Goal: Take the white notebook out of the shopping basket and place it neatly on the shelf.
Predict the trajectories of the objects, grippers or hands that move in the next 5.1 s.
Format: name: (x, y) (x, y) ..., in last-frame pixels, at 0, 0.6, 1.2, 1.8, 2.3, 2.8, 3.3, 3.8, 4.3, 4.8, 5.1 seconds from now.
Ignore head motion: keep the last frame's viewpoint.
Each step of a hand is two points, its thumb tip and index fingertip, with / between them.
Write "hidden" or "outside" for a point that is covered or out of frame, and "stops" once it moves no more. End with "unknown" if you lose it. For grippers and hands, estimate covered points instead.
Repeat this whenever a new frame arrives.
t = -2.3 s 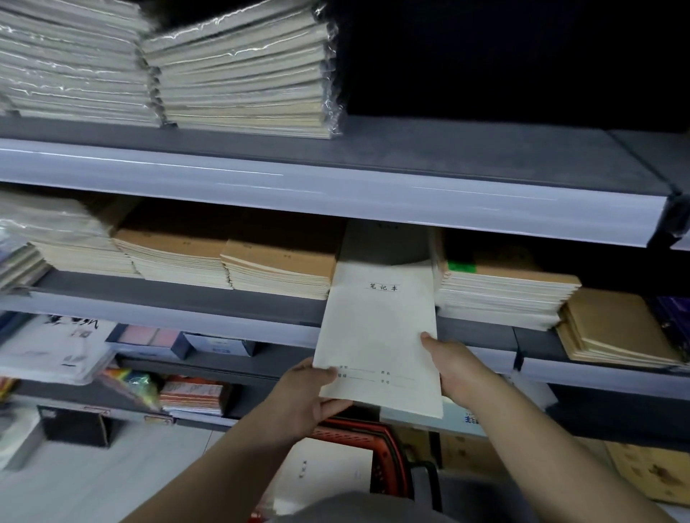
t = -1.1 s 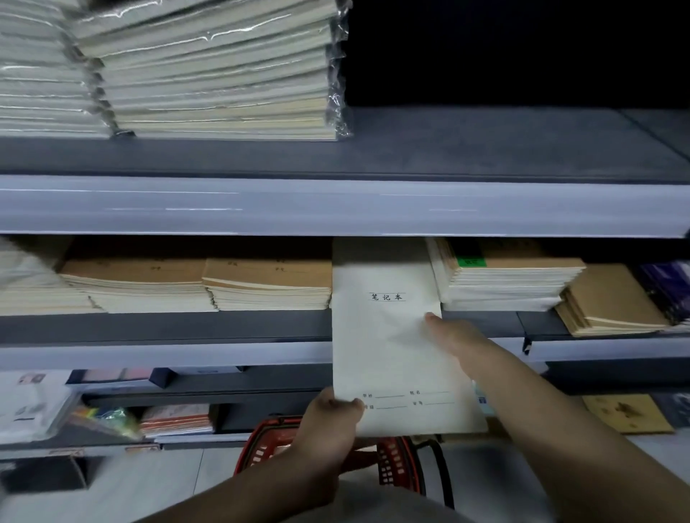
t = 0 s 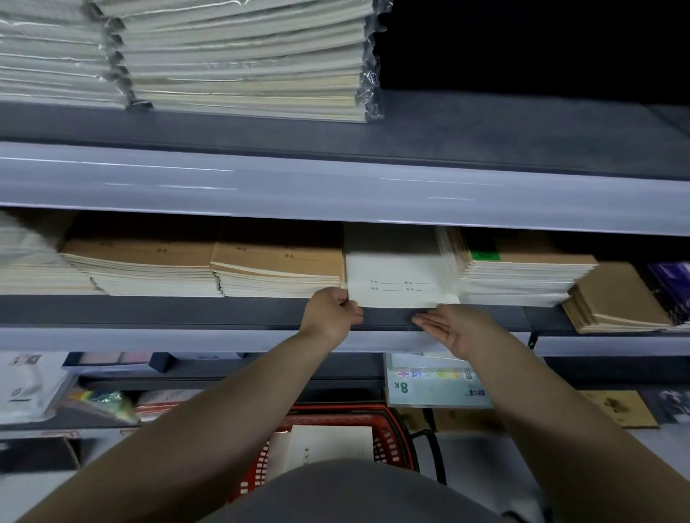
white notebook: (394, 261) (388, 260) (393, 252) (392, 235) stops
left hand: (348, 303)/(351, 297) (340, 289)/(355, 309) (327, 286)/(346, 300) (253, 366)/(298, 383) (223, 439)/(268, 448) (260, 445)/(286, 458) (270, 447)/(292, 462) (286, 453)/(301, 471) (299, 469)/(315, 499) (307, 475)/(322, 488) (322, 471)/(327, 478)
right hand: (432, 309)/(421, 314) (423, 296)/(416, 312) (424, 294)/(421, 305) (392, 377)/(367, 388) (357, 456)/(343, 460) (351, 462)/(356, 465) (350, 469)/(353, 481) (345, 481)/(349, 468) (348, 481)/(346, 467) (345, 475)/(343, 473) (342, 470)/(338, 463)

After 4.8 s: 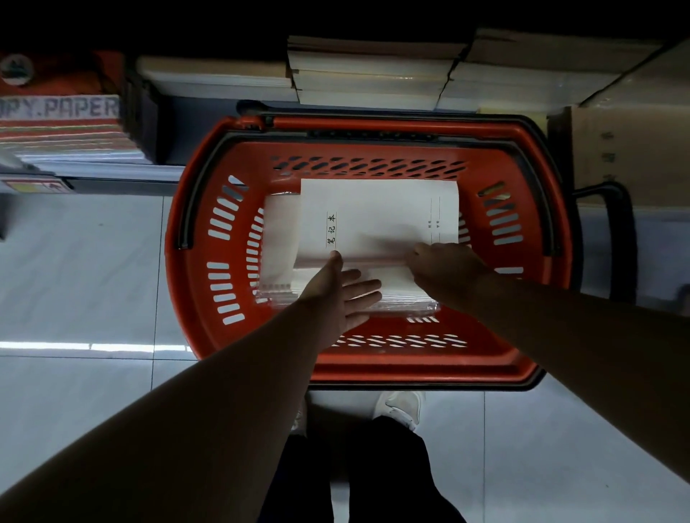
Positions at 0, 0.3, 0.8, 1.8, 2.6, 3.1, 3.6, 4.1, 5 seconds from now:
white notebook: (378, 223) (376, 217) (373, 262) hidden hidden hidden hidden hidden hidden
left hand: (339, 253)/(368, 276) (370, 249)/(377, 261) (350, 269)/(348, 266) unknown
right hand: (413, 259)/(408, 256) (409, 250)/(398, 240) (426, 249)/(433, 238) unknown

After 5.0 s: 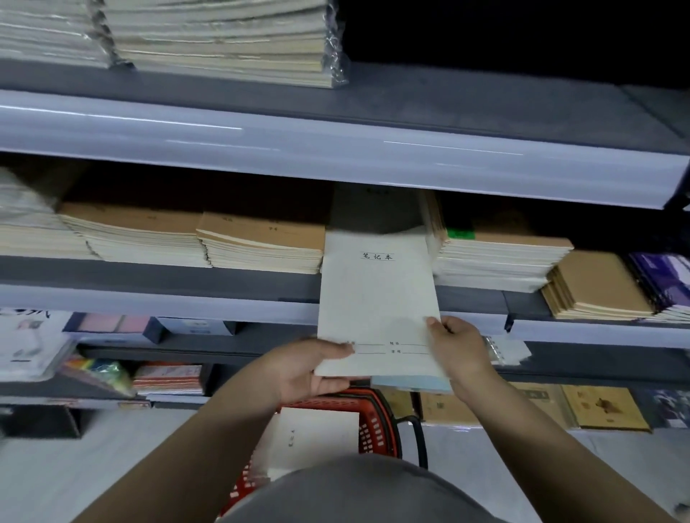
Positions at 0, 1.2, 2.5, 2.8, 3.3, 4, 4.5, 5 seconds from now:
white notebook: (379, 302) (378, 287) (377, 238) (377, 239) (380, 228) stops
left hand: (356, 352)/(357, 346) (351, 327)/(353, 317) (352, 254)/(369, 268) (352, 255)/(369, 272) (338, 258)/(351, 275) (284, 300)/(324, 313) (267, 406)/(293, 415) (276, 422)/(294, 432)
right hand: (430, 314)/(422, 327) (430, 285)/(431, 295) (413, 276)/(410, 279) (410, 269)/(409, 275) (447, 248)/(413, 258) (454, 319)/(394, 317) (427, 414)/(378, 419) (405, 441)/(367, 450)

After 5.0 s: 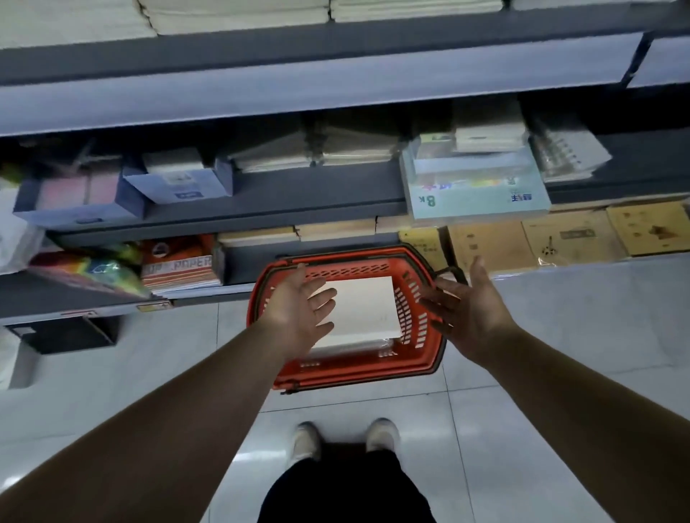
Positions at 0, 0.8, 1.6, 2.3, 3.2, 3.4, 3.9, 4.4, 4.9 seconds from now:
white notebook: (354, 311) (354, 311) (351, 307) (341, 316) (376, 296) (376, 280) (389, 230) (437, 92) (481, 42)
left hand: (307, 266)/(330, 281) (334, 319)/(342, 333) (335, 328)/(347, 338) (345, 331)/(349, 326) (335, 311)/(340, 310) (326, 301)/(334, 295) (275, 266)/(305, 229) (255, 12)/outside outside
right hand: (472, 261)/(422, 283) (380, 325)/(383, 326) (386, 322)/(380, 321) (358, 341)/(358, 335) (413, 301)/(405, 308) (425, 290)/(418, 303) (528, 251)/(501, 284) outside outside

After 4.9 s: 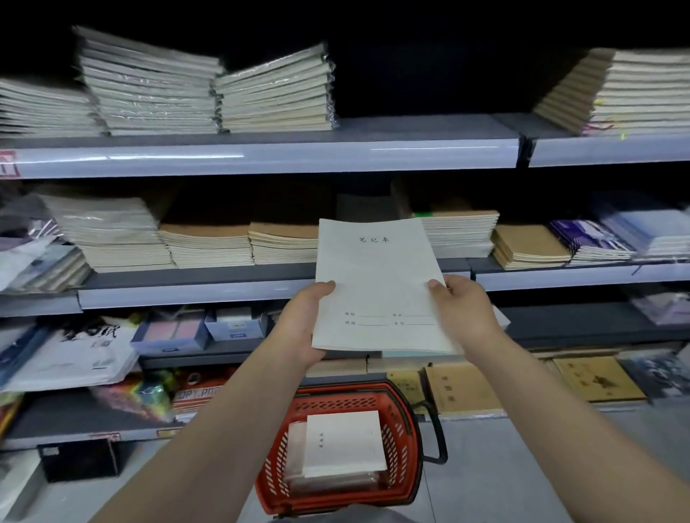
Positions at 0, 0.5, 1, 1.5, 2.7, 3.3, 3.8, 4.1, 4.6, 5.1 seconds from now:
white notebook: (378, 285) (367, 265) (367, 262) (374, 261) (370, 235) stops
left hand: (339, 286)/(346, 287) (331, 263)/(338, 261) (335, 263)/(344, 259) (342, 265)/(349, 265) (355, 258)/(357, 261) (351, 244)/(367, 259) (342, 235)/(360, 257) (339, 249)/(346, 258) (348, 247)/(351, 255) (346, 246)/(352, 258)
right hand: (435, 276)/(423, 287) (411, 259)/(405, 264) (406, 260)/(402, 269) (407, 260)/(406, 268) (401, 252)/(399, 255) (397, 244)/(382, 256) (397, 245)/(382, 256) (403, 252)/(393, 257) (406, 247)/(401, 244) (403, 247)/(397, 245)

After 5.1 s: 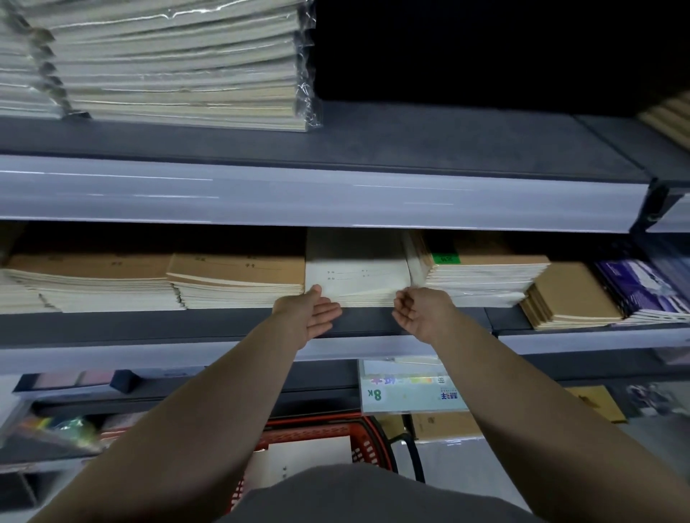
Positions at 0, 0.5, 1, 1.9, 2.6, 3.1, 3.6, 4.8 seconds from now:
left hand: (324, 286)/(332, 304) (296, 272)/(329, 279) (273, 322)/(313, 329) (262, 516)/(300, 521) (272, 465)/(292, 475) (281, 489)/(296, 505) (288, 489)/(295, 514) (300, 492)/(302, 480)
right hand: (404, 292)/(397, 292) (433, 286)/(390, 305) (436, 335)/(388, 349) (446, 505)/(388, 514) (389, 473)/(358, 489) (363, 475)/(350, 495) (360, 478)/(352, 492) (343, 477)/(347, 475)

